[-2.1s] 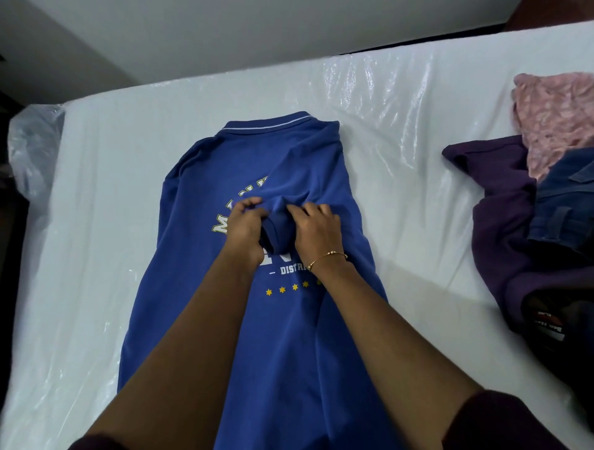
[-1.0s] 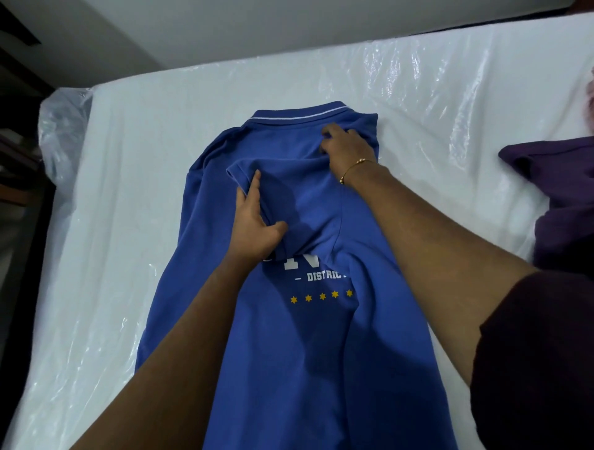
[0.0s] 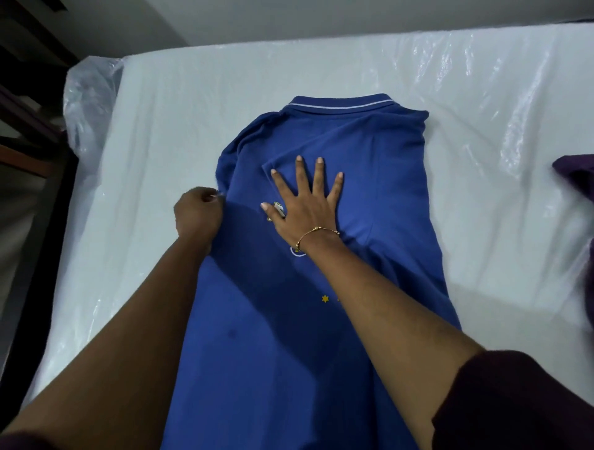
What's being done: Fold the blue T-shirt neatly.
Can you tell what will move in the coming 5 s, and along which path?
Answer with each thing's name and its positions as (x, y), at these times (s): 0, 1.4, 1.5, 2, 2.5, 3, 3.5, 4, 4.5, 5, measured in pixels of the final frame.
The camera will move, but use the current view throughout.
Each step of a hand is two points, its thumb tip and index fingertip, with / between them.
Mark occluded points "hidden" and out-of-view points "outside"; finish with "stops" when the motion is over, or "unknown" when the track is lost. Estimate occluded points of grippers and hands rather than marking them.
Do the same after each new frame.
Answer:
blue polo T-shirt: (311, 283) (319, 287) (320, 285) (321, 286) (327, 278) (325, 280) (312, 280) stops
left hand: (211, 198)/(210, 195) (229, 254)/(236, 237) (208, 236)/(210, 231) (190, 250)/(185, 256) (185, 251)/(186, 260) (182, 245)/(183, 249) (159, 236)/(157, 240) (212, 214)/(221, 223) (248, 243)/(242, 223) (269, 255)/(267, 231)

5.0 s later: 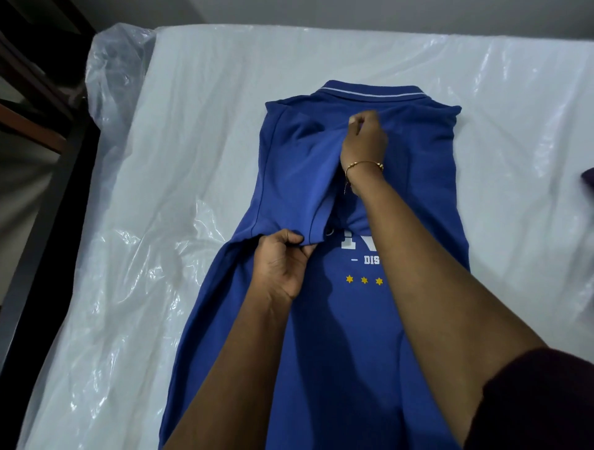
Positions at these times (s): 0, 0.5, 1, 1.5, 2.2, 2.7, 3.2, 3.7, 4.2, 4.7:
blue polo T-shirt: (334, 274) (336, 271) (345, 282) (359, 286) (367, 297) (367, 304) (371, 307) (369, 301) (372, 321) (371, 307)
left hand: (295, 242)/(295, 218) (307, 233)/(321, 233) (239, 285)/(222, 265) (257, 344)/(252, 338) (262, 400)/(250, 381) (265, 426)/outside outside outside outside outside
right hand: (348, 131)/(339, 134) (317, 169)/(370, 157) (278, 235)/(281, 231) (278, 256)/(273, 262) (280, 322)/(291, 335) (300, 358)/(299, 357) (344, 383)/(346, 390) (322, 398)/(320, 411) (316, 406)/(302, 385) (342, 424)/(344, 407)

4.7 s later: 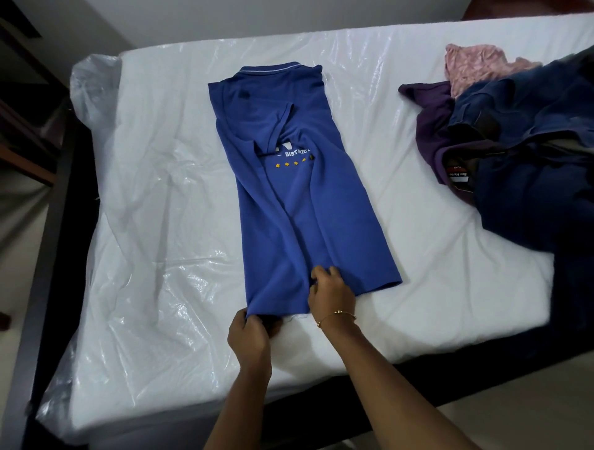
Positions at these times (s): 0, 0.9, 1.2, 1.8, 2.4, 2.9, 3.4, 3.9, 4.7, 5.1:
blue polo T-shirt: (297, 184) (297, 210) (292, 184) (285, 189) (290, 201) (298, 237) (296, 236) (287, 202) (290, 203) (305, 215)
left hand: (249, 326)/(258, 315) (251, 338)/(249, 324) (238, 265)/(247, 260) (224, 222)/(227, 233) (239, 242)/(234, 238) (212, 319)/(231, 291) (224, 313)/(249, 278) (212, 234)/(215, 253) (228, 248)/(243, 215) (242, 219)/(238, 229)
right hand: (306, 285)/(305, 274) (384, 299)/(407, 289) (373, 233)/(381, 221) (332, 207)/(355, 192) (347, 224)/(344, 220) (365, 264)/(369, 257) (370, 251)/(359, 249) (356, 214)/(361, 219) (345, 210)/(334, 199) (360, 216)/(369, 231)

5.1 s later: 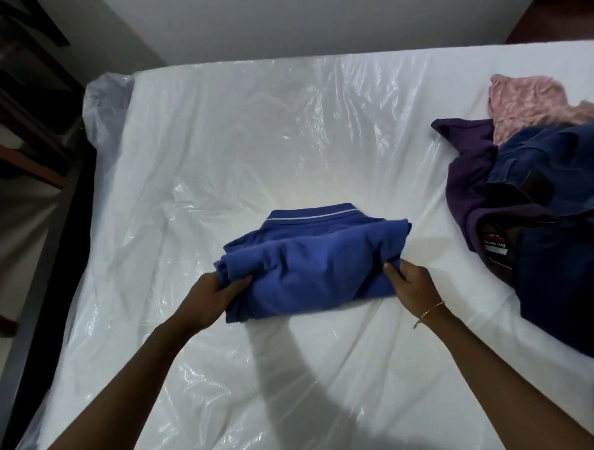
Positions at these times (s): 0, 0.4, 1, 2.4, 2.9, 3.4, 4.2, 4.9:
blue polo T-shirt: (311, 264) (306, 246) (313, 248) (316, 248) (282, 269) (251, 287) (245, 285) (227, 199)
left hand: (237, 273)/(233, 282) (219, 242)/(222, 257) (226, 232)/(231, 249) (244, 230)/(252, 250) unknown
right hand: (374, 264)/(383, 283) (375, 236)/(374, 258) (321, 229)/(339, 205) (323, 231)/(351, 204) unknown

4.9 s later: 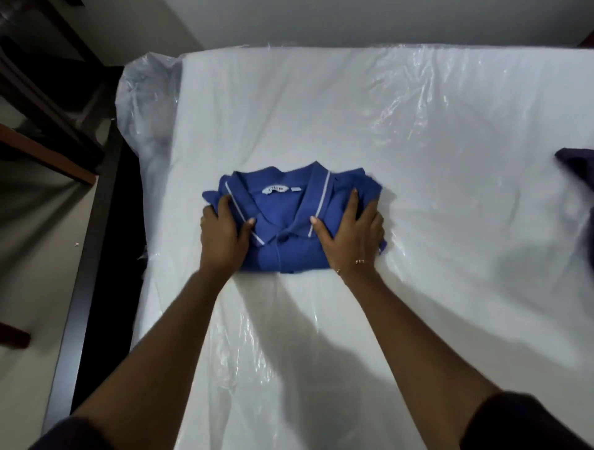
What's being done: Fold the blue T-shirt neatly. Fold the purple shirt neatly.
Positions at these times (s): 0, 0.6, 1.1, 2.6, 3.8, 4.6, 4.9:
blue polo T-shirt: (292, 221) (263, 157) (255, 111) hidden hidden hidden hidden
purple button-up shirt: (580, 167) hidden hidden outside outside outside outside
left hand: (242, 219)/(218, 199) (250, 199)/(231, 165) (240, 151)/(225, 116) outside outside outside unknown
right hand: (298, 215)/(346, 194) (271, 189)/(284, 151) (262, 143)/(273, 105) outside outside outside outside

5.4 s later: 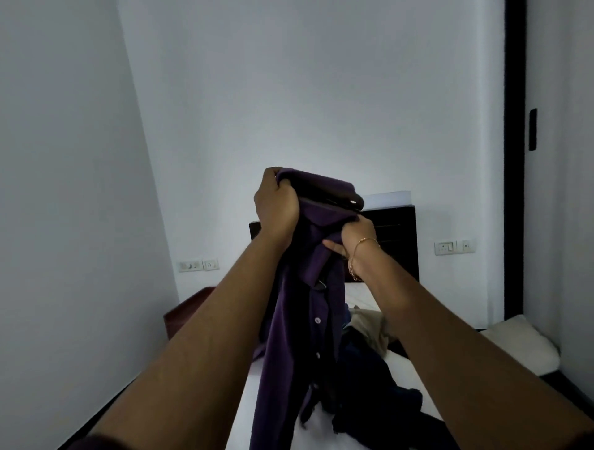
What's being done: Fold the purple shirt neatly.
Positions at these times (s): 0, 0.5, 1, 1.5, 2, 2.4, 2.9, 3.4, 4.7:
purple button-up shirt: (302, 302) (437, 235) (351, 336) (310, 381) (312, 402) (341, 397) (395, 405) (463, 377) (273, 427)
left hand: (271, 185)/(283, 171) (346, 104)/(365, 99) (257, 221)/(271, 216) (255, 229)/(263, 238) (270, 269)/(282, 267) (263, 307)/(285, 312) (307, 380)/(312, 380) (382, 259)/(387, 270) (134, 417)/(143, 420)
right hand: (334, 229)/(321, 216) (407, 28)/(396, 2) (339, 243)/(356, 245) (300, 255)/(300, 276) (304, 292)/(287, 294) (336, 252)/(326, 251) (425, 251)/(427, 254) (539, 290)/(556, 286) (276, 318)/(270, 292)

